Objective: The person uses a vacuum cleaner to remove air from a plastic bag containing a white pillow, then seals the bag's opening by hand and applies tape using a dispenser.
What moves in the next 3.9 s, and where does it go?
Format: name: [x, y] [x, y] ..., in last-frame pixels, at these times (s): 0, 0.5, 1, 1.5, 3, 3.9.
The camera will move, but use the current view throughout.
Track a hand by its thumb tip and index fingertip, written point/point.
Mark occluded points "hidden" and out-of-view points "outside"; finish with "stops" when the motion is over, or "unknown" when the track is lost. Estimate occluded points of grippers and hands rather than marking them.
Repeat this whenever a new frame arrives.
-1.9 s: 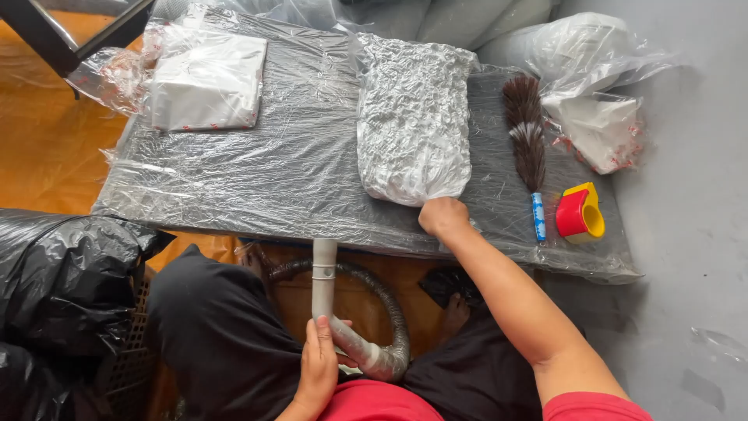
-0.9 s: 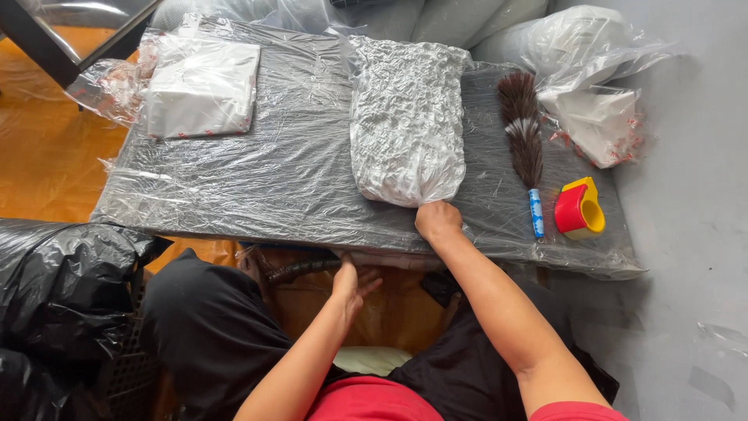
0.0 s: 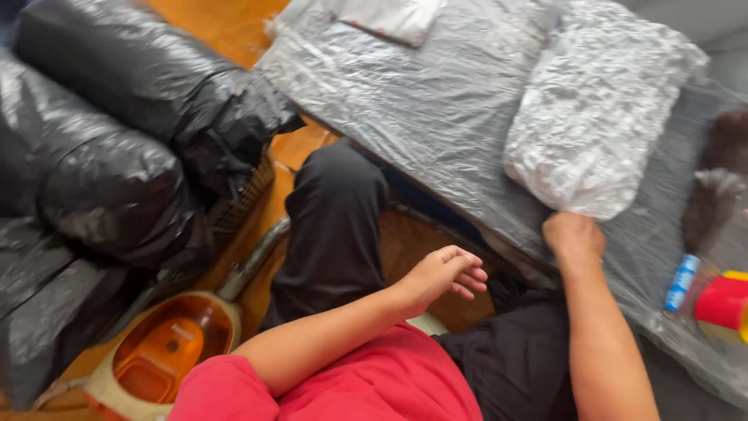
white pillow in plastic bag: [598, 111] [554, 160] [567, 150] [583, 139] [697, 2] [594, 127]
left hand: [469, 258]/[475, 263] [173, 346]/[162, 368] outside/[137, 414] outside/[139, 414] [735, 153]/[738, 95] [586, 199]/[596, 150]

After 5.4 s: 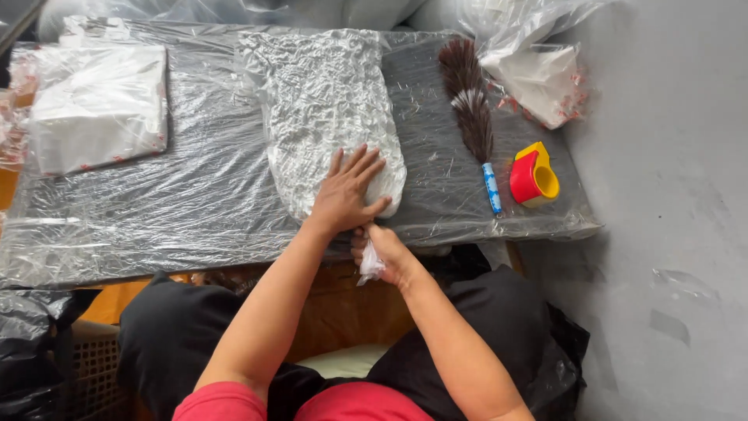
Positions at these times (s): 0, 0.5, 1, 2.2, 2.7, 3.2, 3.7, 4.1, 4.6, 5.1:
white pillow in plastic bag: [327, 119] [332, 127] [330, 137] [332, 139] [329, 140] [327, 140] [332, 139] [336, 139] [334, 140] [332, 146]
red and yellow tape dispenser: [533, 175] [533, 175] [533, 175] [533, 175] [533, 175] [533, 175] [528, 175] [532, 173] [534, 171] [509, 214]
left hand: [390, 202]/[385, 162] [390, 210]/[385, 172] [360, 239]/[355, 240] [372, 241]/[371, 241] [372, 249]/[368, 247] [367, 250]/[372, 251] [361, 251]/[369, 253] [366, 249]/[376, 252] [363, 248]/[373, 255] [354, 254]/[364, 260]
right hand: [360, 219]/[361, 233] [368, 245]/[377, 253] [363, 246]/[374, 254] [369, 267]/[374, 243] [367, 270]/[369, 260] [357, 294]/[357, 281] [489, 180]/[508, 163] [512, 183]/[538, 172] [521, 186]/[537, 179] [539, 208]/[526, 215]

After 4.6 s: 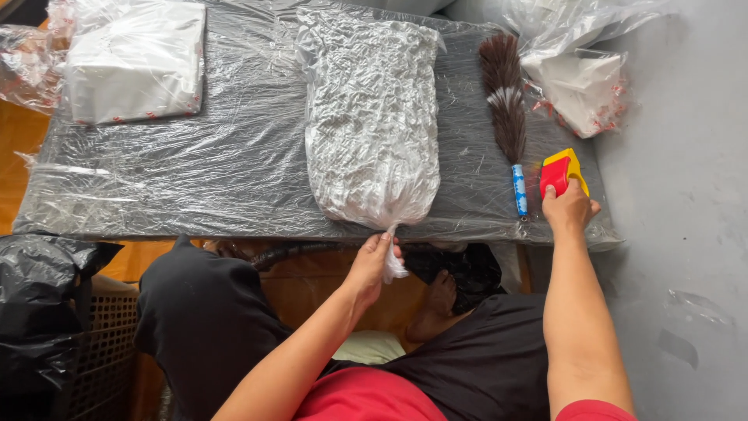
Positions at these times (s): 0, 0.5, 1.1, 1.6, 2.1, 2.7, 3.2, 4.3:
white pillow in plastic bag: [372, 119] [370, 125] [367, 133] stops
red and yellow tape dispenser: [562, 175] [537, 216] [450, 265] [410, 259] [412, 258] [416, 258] stops
left hand: [387, 232]/[396, 239] [380, 236]/[388, 244] [372, 236]/[384, 245] [365, 236]/[385, 245] [376, 239]/[388, 245] [378, 236]/[390, 244] [375, 234]/[387, 244] [385, 232]/[388, 247]
right hand: [549, 188]/[566, 184] [576, 212]/[562, 217] [494, 261]/[472, 259] [435, 263]/[430, 251] [433, 258]/[431, 248] [443, 261]/[437, 255] [445, 266]/[439, 260] [435, 269]/[439, 264]

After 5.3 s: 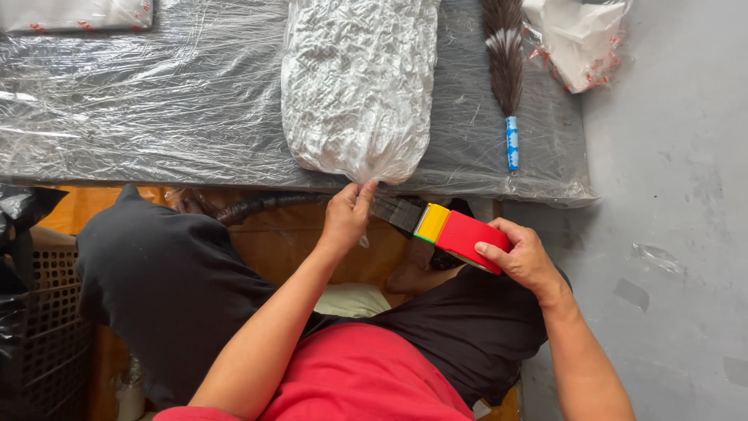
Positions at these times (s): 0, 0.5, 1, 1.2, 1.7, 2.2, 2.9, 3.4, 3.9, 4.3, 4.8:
red and yellow tape dispenser: [462, 236] [473, 246] [445, 241] [423, 243] [398, 235] [393, 233] [388, 221] [411, 248] [567, 179] [560, 144] [550, 150]
strip of clear tape: [395, 210] [401, 214] [389, 212] [382, 219] [376, 219] [377, 218] [381, 222] [384, 225] [386, 226] [386, 223] [383, 218]
left hand: [372, 184]/[373, 201] [370, 183]/[371, 203] [373, 185]/[371, 204] [374, 190]/[370, 214] [378, 202]/[362, 212] [375, 203]/[361, 212] [378, 204]/[361, 213] [378, 202]/[361, 211] [378, 201]/[364, 214] stops
right hand: [477, 243]/[482, 236] [487, 255]/[493, 247] [451, 250]/[465, 246] [427, 248]/[444, 244] [391, 232]/[411, 232] [387, 230]/[408, 234] [375, 226]/[395, 231] [405, 247]/[426, 249] [573, 189]/[578, 192] [545, 159]/[559, 156] [442, 198]/[442, 187]

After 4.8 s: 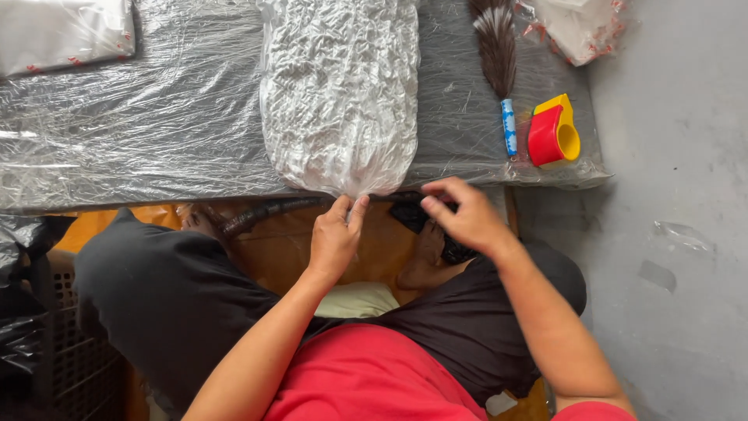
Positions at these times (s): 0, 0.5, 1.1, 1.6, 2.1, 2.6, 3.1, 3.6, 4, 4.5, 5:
white pillow in plastic bag: [340, 84] [337, 85] [335, 95] [341, 95] [341, 96] [340, 96] [340, 97] [342, 94] [339, 93] [341, 95] [341, 100]
strip of clear tape: [374, 220] [373, 221] [365, 219] [349, 221] [334, 223] [329, 223] [317, 228] [338, 225] [358, 222] [363, 224] [377, 228]
left hand: [364, 201]/[357, 219] [355, 207]/[358, 220] [346, 218]/[352, 220] [350, 215]/[350, 228] [348, 217]/[358, 228] [344, 219]/[352, 225] [353, 221]/[356, 226] [361, 228]/[356, 228] [361, 226]/[356, 226] [362, 228]/[356, 227] [368, 234]/[368, 227]
right hand: [431, 195]/[431, 184] [385, 223]/[379, 217] [376, 218]/[372, 211] [348, 217]/[348, 210] [379, 225]/[314, 208] [358, 234]/[303, 221] [332, 238]/[366, 215] [314, 228]/[313, 226] [357, 232]/[355, 223] [363, 229]/[365, 216] [384, 232]/[382, 225]

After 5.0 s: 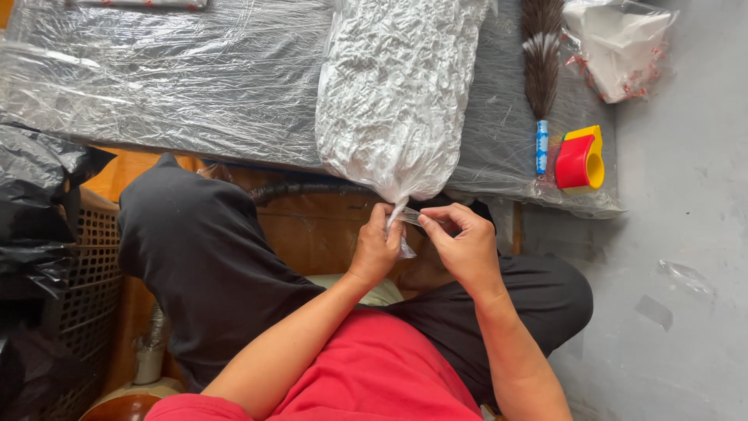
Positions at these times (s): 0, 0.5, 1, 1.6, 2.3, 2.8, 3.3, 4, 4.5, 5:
left hand: [396, 222]/[397, 216] [400, 221]/[403, 217] [408, 225]/[396, 219] [405, 215]/[402, 222] [407, 213]/[401, 217] [407, 212]/[402, 217] [405, 214]/[400, 220] [407, 210]/[402, 216] [403, 209]/[396, 214] [397, 212]/[391, 216]
right hand: [422, 219]/[421, 212] [424, 219]/[423, 216] [403, 218]/[401, 214] [430, 220]/[426, 219] [435, 221]/[431, 219] [435, 221]/[431, 222] [435, 223]/[431, 225] [437, 223]/[434, 224] [467, 221]/[469, 222] [423, 226]/[435, 205]

